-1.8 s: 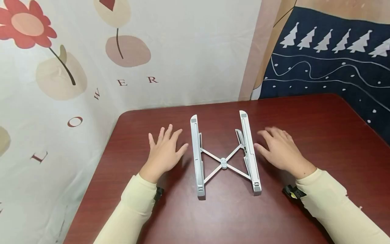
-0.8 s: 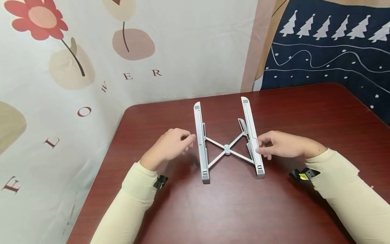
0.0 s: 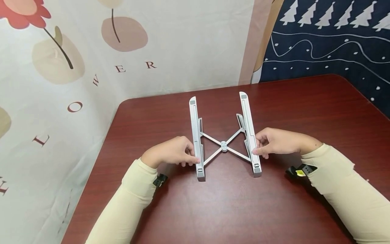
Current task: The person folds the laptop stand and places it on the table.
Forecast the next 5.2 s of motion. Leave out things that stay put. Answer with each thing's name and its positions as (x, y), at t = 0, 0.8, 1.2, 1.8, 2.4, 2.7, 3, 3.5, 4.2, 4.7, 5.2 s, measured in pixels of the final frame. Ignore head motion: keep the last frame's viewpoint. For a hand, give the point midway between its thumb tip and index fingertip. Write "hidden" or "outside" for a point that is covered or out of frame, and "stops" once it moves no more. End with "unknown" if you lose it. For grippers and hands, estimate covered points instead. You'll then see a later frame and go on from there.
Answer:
right hand: (252, 155) (251, 161) stops

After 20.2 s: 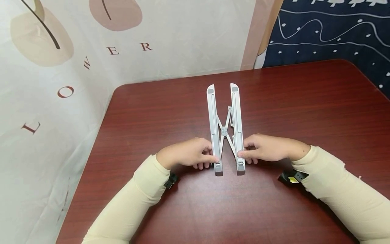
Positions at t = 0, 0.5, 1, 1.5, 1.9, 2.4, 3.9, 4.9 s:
left hand: (209, 163) (209, 163) (210, 163) (210, 163) (211, 163) (211, 164) (217, 165) (217, 166)
right hand: (237, 159) (237, 159) (236, 159) (236, 159) (236, 159) (236, 160) (233, 162) (235, 137)

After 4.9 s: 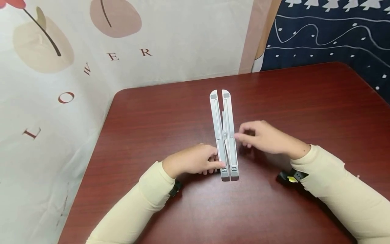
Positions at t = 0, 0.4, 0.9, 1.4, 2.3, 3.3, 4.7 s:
silver folding laptop stand: (225, 136) (225, 136) (225, 136) (226, 136) (226, 136) (226, 135) (216, 134)
left hand: (216, 169) (216, 170) (215, 170) (214, 169) (217, 155) (216, 155) (200, 153)
right hand: (233, 140) (229, 105) (221, 98) (222, 100) (221, 101) (218, 103) (215, 114)

